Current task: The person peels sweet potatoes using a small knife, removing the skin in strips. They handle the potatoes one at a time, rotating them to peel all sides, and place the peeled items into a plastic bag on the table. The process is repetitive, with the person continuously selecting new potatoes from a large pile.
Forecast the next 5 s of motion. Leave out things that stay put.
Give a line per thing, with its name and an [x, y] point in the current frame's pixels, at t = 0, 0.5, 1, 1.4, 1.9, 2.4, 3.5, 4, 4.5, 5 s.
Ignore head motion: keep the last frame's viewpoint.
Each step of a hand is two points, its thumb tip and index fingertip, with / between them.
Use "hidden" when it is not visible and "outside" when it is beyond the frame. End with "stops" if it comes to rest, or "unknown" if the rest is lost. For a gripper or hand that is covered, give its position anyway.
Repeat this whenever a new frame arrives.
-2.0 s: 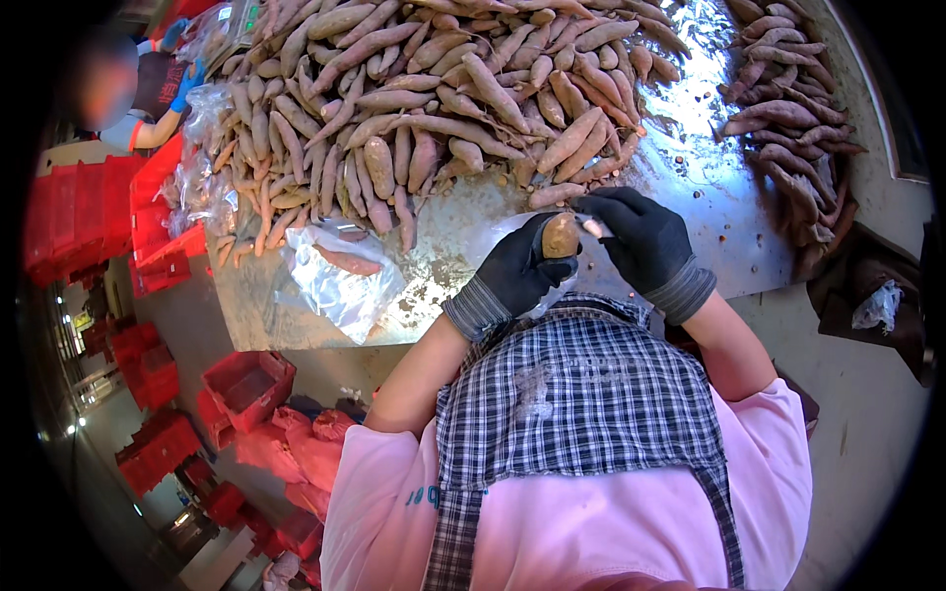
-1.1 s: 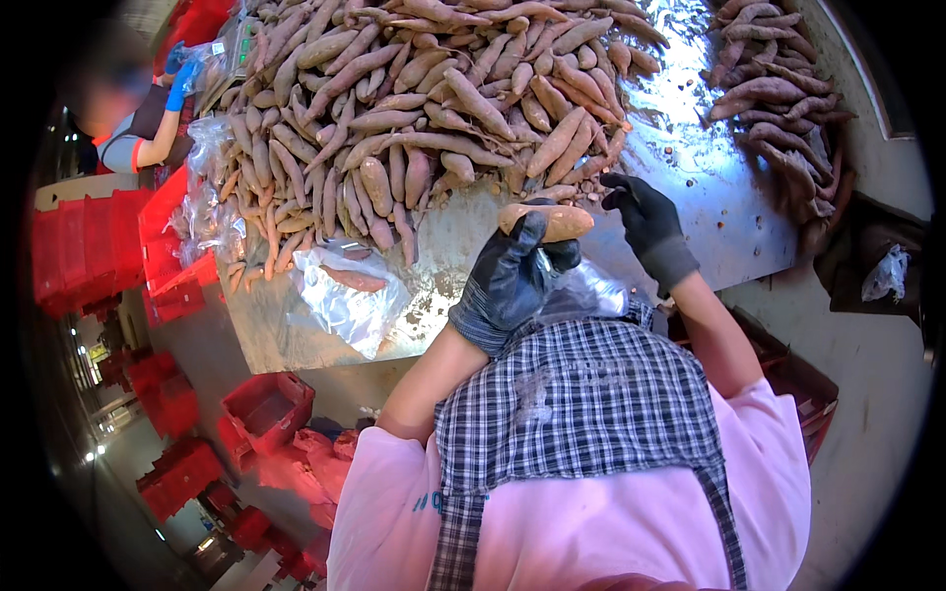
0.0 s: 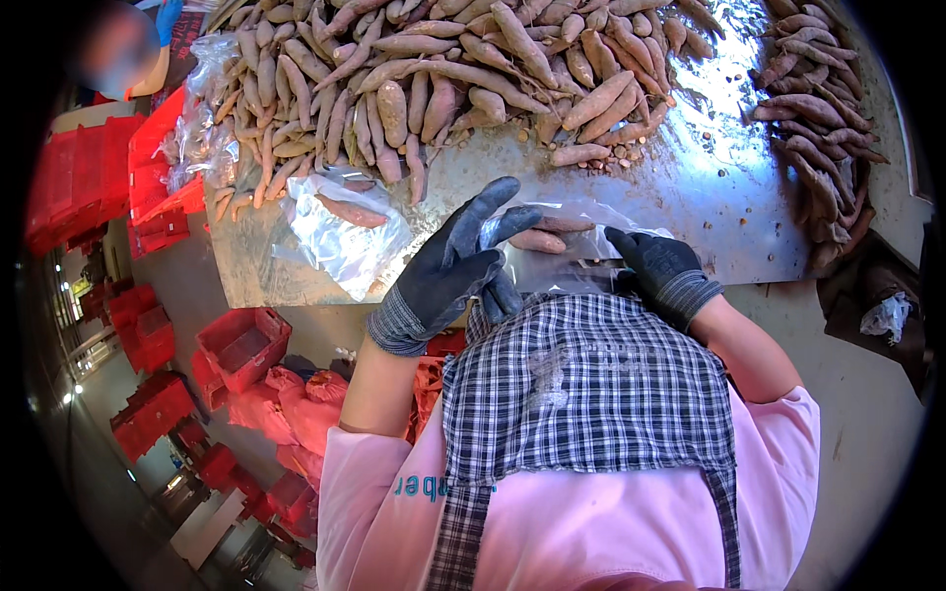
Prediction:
small knife: [603, 263] [614, 236] [626, 204] [612, 201] [594, 197] hidden [670, 175] [633, 128] [612, 117] [731, 143]
clear plastic bag: [569, 244] [554, 219] [551, 204] [560, 205] [564, 196] [667, 150] [606, 192] [575, 219] [577, 233] [555, 203]
short tan sweet potato: [535, 241] [567, 224] [596, 207] [668, 142] [692, 155] stops
short pinkish sweet potato: [563, 223] hidden hidden hidden [573, 210] [748, 84] [734, 88] stops
long pale sweet potato: [597, 100] [597, 100] [597, 100] [597, 100] [597, 100] [597, 100] [564, 185] [538, 200] [556, 154] [637, 138]
left hand: [501, 254]/[507, 186] [503, 229]/[509, 172] [495, 213]/[495, 167] [511, 187]/[513, 144] [504, 183]/[507, 140] [580, 175]/[581, 134] [602, 182]/[584, 153] [552, 205]/[555, 179] [513, 128]/[536, 131] [512, 168]/[511, 123]
right hand: [626, 276]/[614, 235] [530, 247]/[519, 234] [593, 219]/[590, 182] [588, 197]/[575, 174] [579, 217]/[565, 186] [735, 75]/[742, 53] [647, 201]/[639, 166] [637, 146]/[622, 118] [628, 138]/[620, 111] [688, 177]/[675, 137]

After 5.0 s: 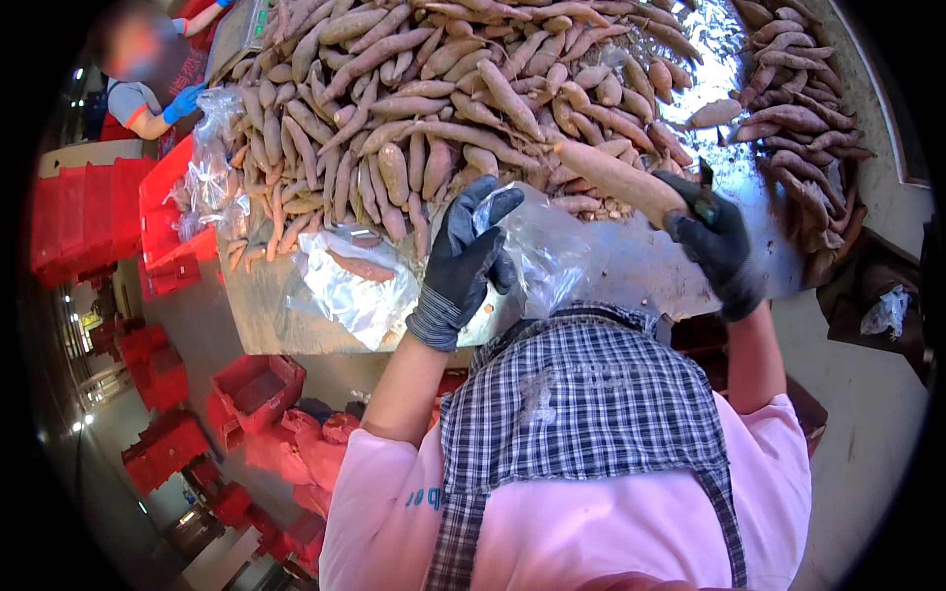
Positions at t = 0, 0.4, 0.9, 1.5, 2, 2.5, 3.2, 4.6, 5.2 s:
small knife: [705, 180] hidden hidden hidden hidden hidden [534, 142] [646, 132] hidden
clear plastic bag: [544, 259] [552, 288] [546, 269] [561, 244] [548, 232] [539, 225] [550, 249] [574, 260] [582, 256]
long pale sweet potato: [621, 182] [542, 251] [543, 248] [545, 245] [537, 244] [531, 240] hidden hidden hidden
thick reddish sweet potato: hidden hidden hidden [466, 0] [548, 85] stops
slender reddish sweet potato: hidden hidden hidden hidden outside outside [519, 192] [570, 175] [539, 185]
left hand: [503, 231]/[499, 186] [506, 268]/[501, 211] [465, 273]/[461, 219] [493, 220]/[501, 189] [480, 200]/[488, 176] [467, 194]/[477, 172] [541, 215]/[539, 176] [512, 165]/[536, 162] [527, 178]/[559, 180]
right hand: [665, 221]/[652, 182] [573, 277]/[558, 236] [633, 295]/[622, 280] [506, 7]/outside [568, 76]/[542, 59] outside [570, 164]/[544, 139] [646, 148]/[640, 129] [623, 182]/[605, 167]

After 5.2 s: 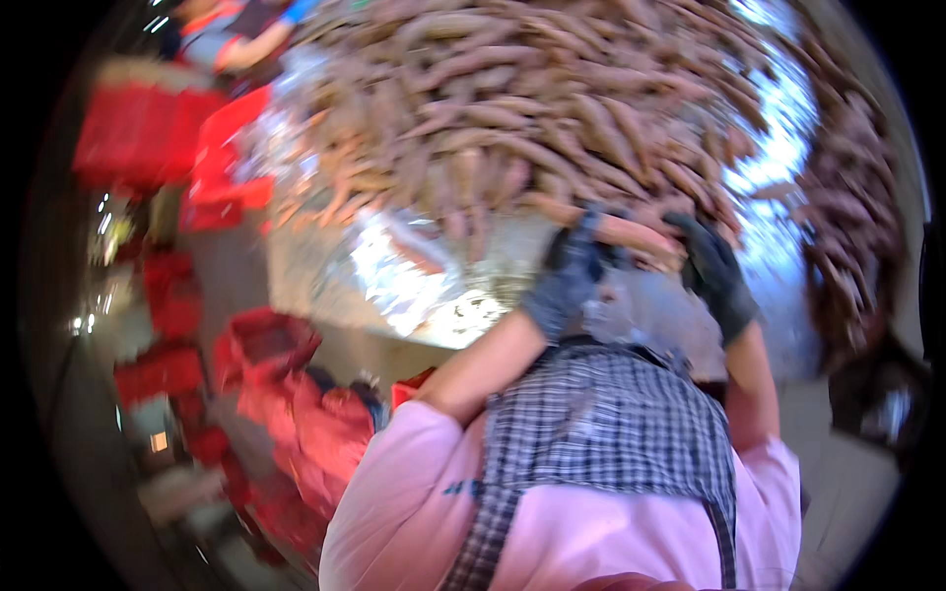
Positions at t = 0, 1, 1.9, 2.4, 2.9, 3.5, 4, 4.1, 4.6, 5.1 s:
small knife: hidden [629, 314] [644, 274] [653, 246] [665, 257] [680, 270] [708, 255] [702, 252] [710, 246] [663, 251]
clear plastic bag: [628, 303] [568, 308] [592, 280] [593, 282] [614, 299] [616, 304] [604, 301] [606, 301] [608, 298] [593, 282]
thick reddish sweet potato: [627, 133] [627, 133] [638, 208] [636, 230] [657, 250] [657, 254] [643, 226] [646, 228] [655, 257] [636, 274]
slender reddish sweet potato: [609, 228] [555, 305] [586, 284] [609, 298] hidden hidden hidden hidden [610, 309] [607, 308]
left hand: [599, 218]/[625, 227] [518, 297]/[527, 242] [607, 191]/[607, 181] [649, 216]/[641, 217] [656, 215]/[647, 216] [663, 217]/[653, 236] [609, 199]/[635, 214] [611, 205]/[639, 219] [654, 233]/[655, 225] [651, 285]/[652, 252]
right hand: [681, 245]/[667, 226] [642, 331]/[635, 301] [652, 229]/[646, 189] [655, 257]/[648, 240] [684, 254]/[679, 224] [674, 276]/[674, 251] [715, 263]/[716, 240] [697, 265]/[699, 244] [704, 252]/[698, 234] [677, 271]/[670, 239]

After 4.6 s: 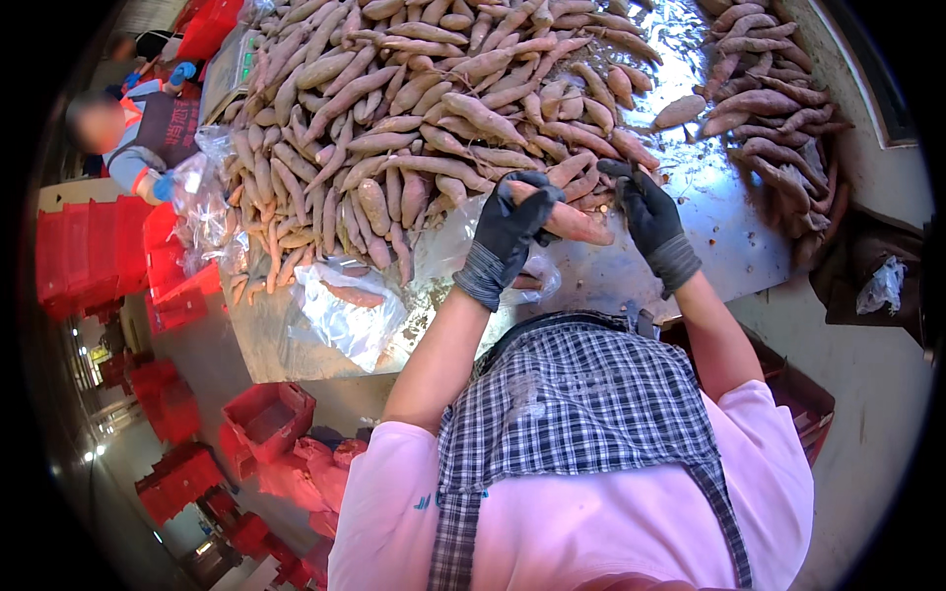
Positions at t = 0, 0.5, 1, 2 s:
small knife: [618, 183] [566, 207] [615, 215] [500, 33]
clear plastic bag: [523, 272] [510, 261] [517, 277] [491, 263]
thick reddish sweet potato: [562, 216] [550, 241] [568, 191] [469, 61]
slender reddish sweet potato: [525, 282] [519, 282] [513, 282] [477, 254]
left hand: [545, 193]/[547, 185] [566, 244]/[560, 212] [508, 224]/[496, 181] [443, 238]/[454, 205]
right hand: [614, 192]/[602, 176] [588, 221]/[569, 193] [572, 245]/[571, 217] [503, 45]/[499, 29]

